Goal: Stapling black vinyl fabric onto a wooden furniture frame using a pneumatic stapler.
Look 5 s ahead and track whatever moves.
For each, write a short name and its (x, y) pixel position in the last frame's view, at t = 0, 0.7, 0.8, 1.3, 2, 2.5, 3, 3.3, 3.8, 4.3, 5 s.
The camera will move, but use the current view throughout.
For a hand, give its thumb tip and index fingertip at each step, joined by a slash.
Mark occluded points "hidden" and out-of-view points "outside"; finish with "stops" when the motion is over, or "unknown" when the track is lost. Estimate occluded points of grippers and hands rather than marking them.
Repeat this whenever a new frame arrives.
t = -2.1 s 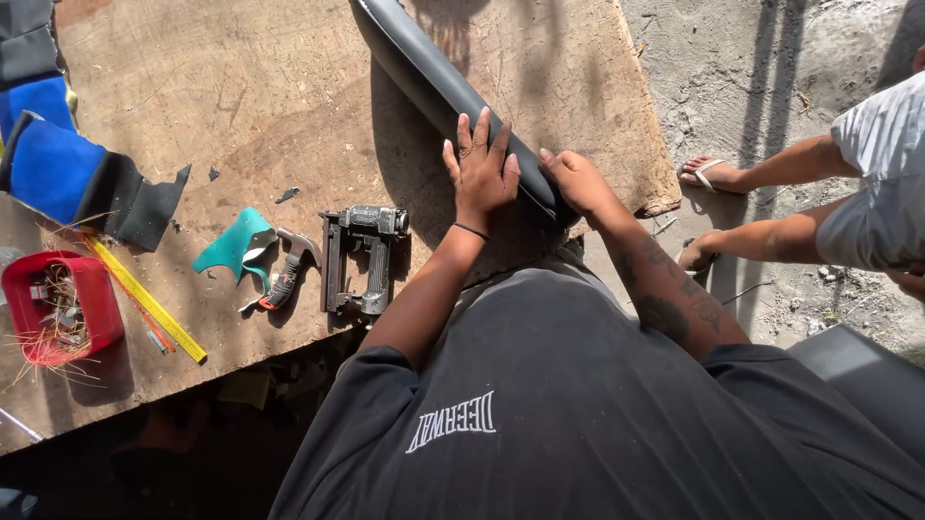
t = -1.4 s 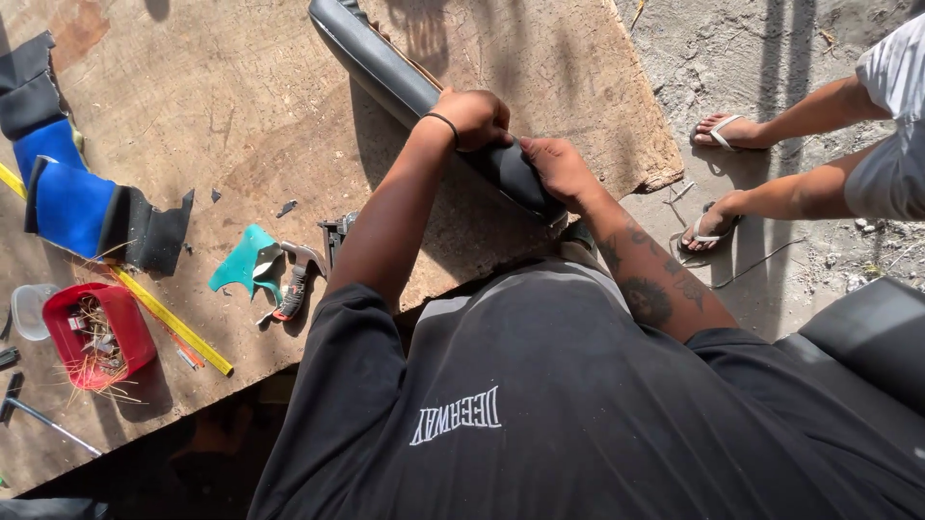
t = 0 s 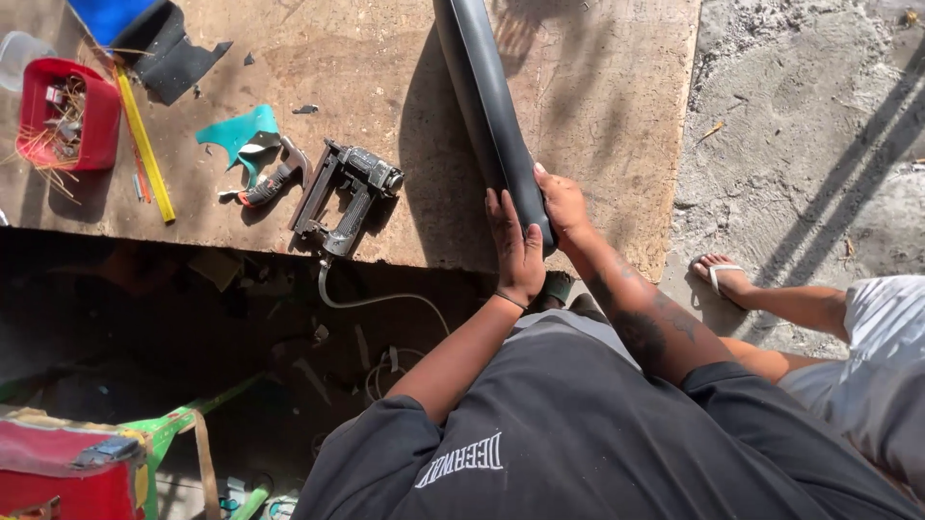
black vinyl padded wooden frame: (488, 101) (488, 113) (490, 111) (486, 106) (458, 117) (438, 136) (442, 132) (444, 134) (443, 135) (436, 140) (434, 137)
pneumatic staple gun: (345, 195) (345, 195) (345, 195) (345, 195) (324, 191) (332, 210) (381, 221) (388, 236) (399, 249) (377, 274) (421, 257)
left hand: (533, 226)/(505, 192) (511, 193)/(485, 165) (524, 205)/(491, 176) (505, 254)/(485, 231) (356, 223)/(330, 173) (339, 229)/(328, 230) (375, 236)/(363, 226) (373, 249)/(364, 245) (379, 263)/(366, 271) (364, 290)/(354, 305) (399, 276)/(381, 286)
right hand: (533, 165)/(534, 192) (536, 158)/(536, 181) (540, 158)/(539, 181) (533, 151)/(532, 171) (490, 174)/(495, 194) (430, 205)/(445, 216) (441, 208)/(443, 198) (447, 211)/(444, 193) (450, 213)/(449, 204) (442, 269)/(454, 247) (450, 234)/(459, 229)

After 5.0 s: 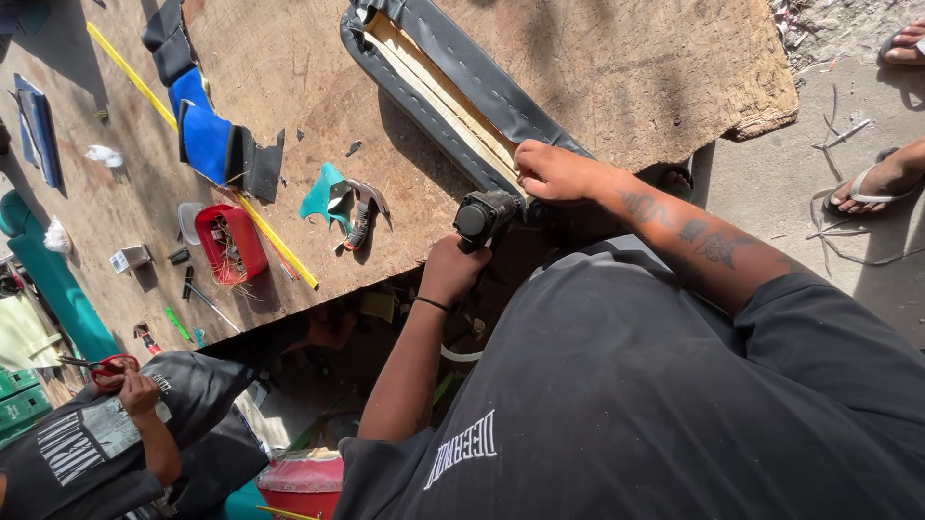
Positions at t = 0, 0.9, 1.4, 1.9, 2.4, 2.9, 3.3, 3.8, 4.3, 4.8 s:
pneumatic staple gun: (486, 225) (493, 241) (491, 265) (504, 255) (508, 255) (504, 256) (508, 239) (515, 249) (512, 256) (494, 265)
left hand: (486, 251)/(475, 267) (496, 269)/(492, 277) (500, 292)/(497, 305) (514, 283)/(514, 293) (521, 281)/(523, 292) (517, 282)/(518, 293) (512, 269)/(514, 287) (522, 278)/(523, 291) (524, 287)/(523, 296) (505, 290)/(507, 300)
right hand: (521, 186)/(529, 178) (532, 204)/(532, 194) (533, 214)/(526, 202) (525, 213)/(524, 202) (525, 178)/(515, 167) (528, 177)/(514, 168) (528, 180)/(513, 172) (527, 179)/(512, 173) (524, 176)/(510, 171) (526, 173)/(511, 164)

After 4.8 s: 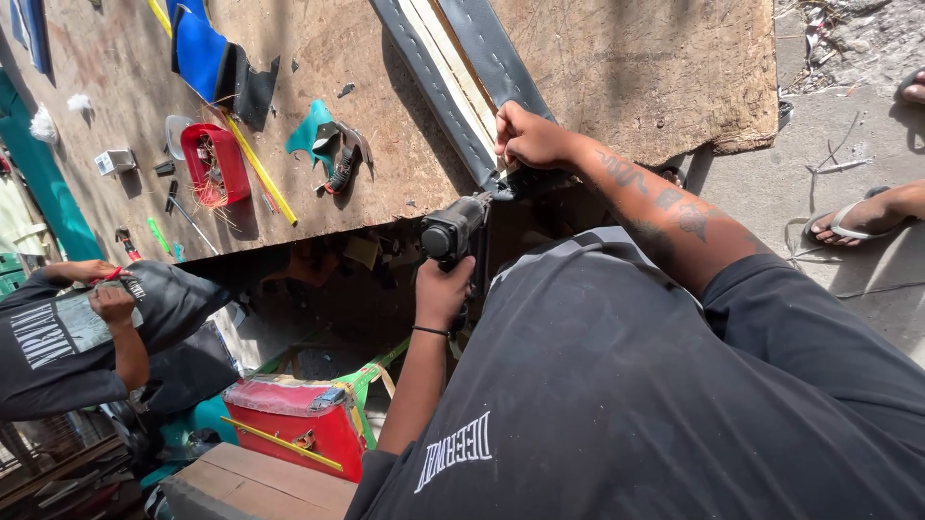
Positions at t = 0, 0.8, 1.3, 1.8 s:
black vinyl padded wooden frame: (460, 69) (441, 77) (427, 71) (391, 61)
pneumatic staple gun: (457, 235) (381, 167) (358, 173) (358, 173)
left hand: (465, 261)/(465, 270) (421, 193)/(399, 158) (410, 194)/(412, 179) (378, 174)/(406, 166)
right hand: (510, 149)/(496, 137) (473, 164)/(486, 119) (446, 131)/(462, 119) (395, 124)/(413, 110)

